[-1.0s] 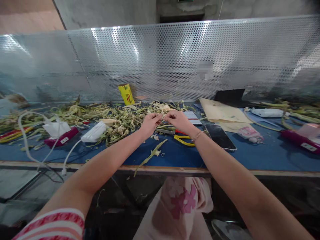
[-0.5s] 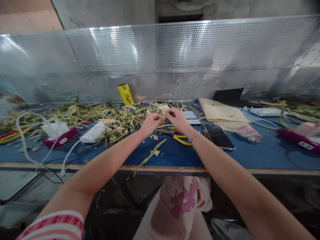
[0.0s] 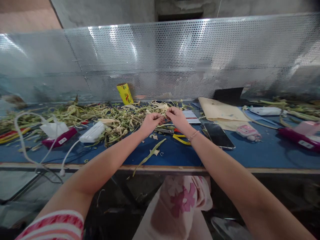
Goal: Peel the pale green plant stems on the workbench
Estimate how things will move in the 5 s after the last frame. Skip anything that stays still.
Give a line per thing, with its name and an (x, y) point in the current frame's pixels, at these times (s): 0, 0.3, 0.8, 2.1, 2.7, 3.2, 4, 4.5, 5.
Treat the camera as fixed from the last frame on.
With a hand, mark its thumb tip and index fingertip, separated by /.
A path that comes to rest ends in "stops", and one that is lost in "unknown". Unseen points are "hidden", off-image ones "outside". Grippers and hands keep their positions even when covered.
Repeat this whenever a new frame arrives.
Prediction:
left hand: (165, 117)/(164, 122) (164, 119)/(163, 121) (160, 120)/(162, 119) (163, 117)/(161, 119) (164, 118)/(162, 119) (164, 118)/(161, 119) (163, 115)/(160, 115) (165, 120)/(164, 118) (164, 121)/(162, 117)

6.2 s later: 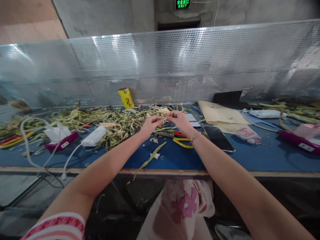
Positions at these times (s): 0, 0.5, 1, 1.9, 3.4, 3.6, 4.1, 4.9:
small thin pale green stem piece: (165, 118) (164, 119) (150, 117) hidden hidden hidden hidden hidden
left hand: (164, 121)/(164, 120) (164, 120)/(164, 123) (150, 117)/(151, 118) (155, 125)/(156, 121) (154, 125)/(154, 120) (154, 120)/(155, 113) (156, 118)/(157, 118) (160, 118)/(158, 121)
right hand: (165, 118)/(167, 117) (164, 119)/(165, 119) (169, 125)/(166, 125) (167, 124)/(158, 119) (169, 114)/(170, 108) (169, 114)/(170, 106) (161, 123)/(161, 119) (161, 122)/(163, 126)

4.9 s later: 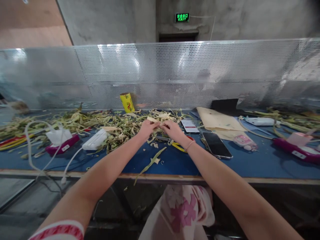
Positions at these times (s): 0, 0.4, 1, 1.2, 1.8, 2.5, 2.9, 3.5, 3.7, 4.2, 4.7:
scissors with yellow and red handles: (174, 143) (174, 143) (174, 143) (174, 143) (175, 139) (171, 131) (168, 128) (168, 128) (168, 128) (168, 127) (170, 131)
pale stem piece with loose peel: (154, 120) (156, 119) (159, 125) (151, 117) (137, 115) (135, 117) (139, 117) (141, 118) (141, 118) (145, 120) (143, 121)
left hand: (161, 123)/(159, 126) (159, 121)/(158, 122) (161, 123)/(161, 126) (153, 118)/(153, 120) (142, 116)/(141, 115) (142, 116)/(139, 116) (145, 116)/(143, 116) (147, 117)/(143, 118) (147, 117)/(142, 118) (153, 119)/(149, 119) (151, 118)/(147, 118)
right hand: (162, 127)/(164, 131) (160, 125)/(163, 128) (161, 125)/(164, 128) (169, 125)/(170, 128) (181, 142)/(184, 142) (167, 135)/(173, 135) (165, 132)/(168, 135) (164, 132)/(168, 134) (164, 132)/(168, 134) (163, 131)/(167, 134) (168, 131)/(173, 134)

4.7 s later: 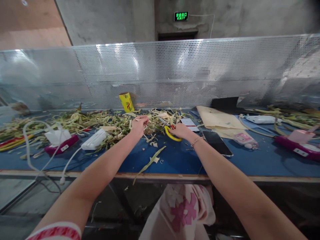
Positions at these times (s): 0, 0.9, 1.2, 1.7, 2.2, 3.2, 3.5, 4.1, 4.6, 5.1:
pale stem piece with loose peel: (142, 120) (153, 123) (155, 124) (159, 122) (162, 127) stops
left hand: (150, 117)/(146, 117) (160, 123)/(156, 122) (161, 125)/(157, 124) (158, 120)/(157, 122) (164, 128)/(163, 129) (163, 128)/(162, 129) (165, 127)/(163, 130) (164, 126)/(164, 127) (163, 124)/(163, 129) (164, 124)/(162, 129)
right hand: (167, 130)/(173, 134) (164, 125)/(161, 126) (162, 127)/(162, 127) (162, 128)/(165, 131) (164, 123)/(160, 121) (162, 125)/(161, 127) (162, 126)/(162, 126) (163, 126)/(161, 126) stops

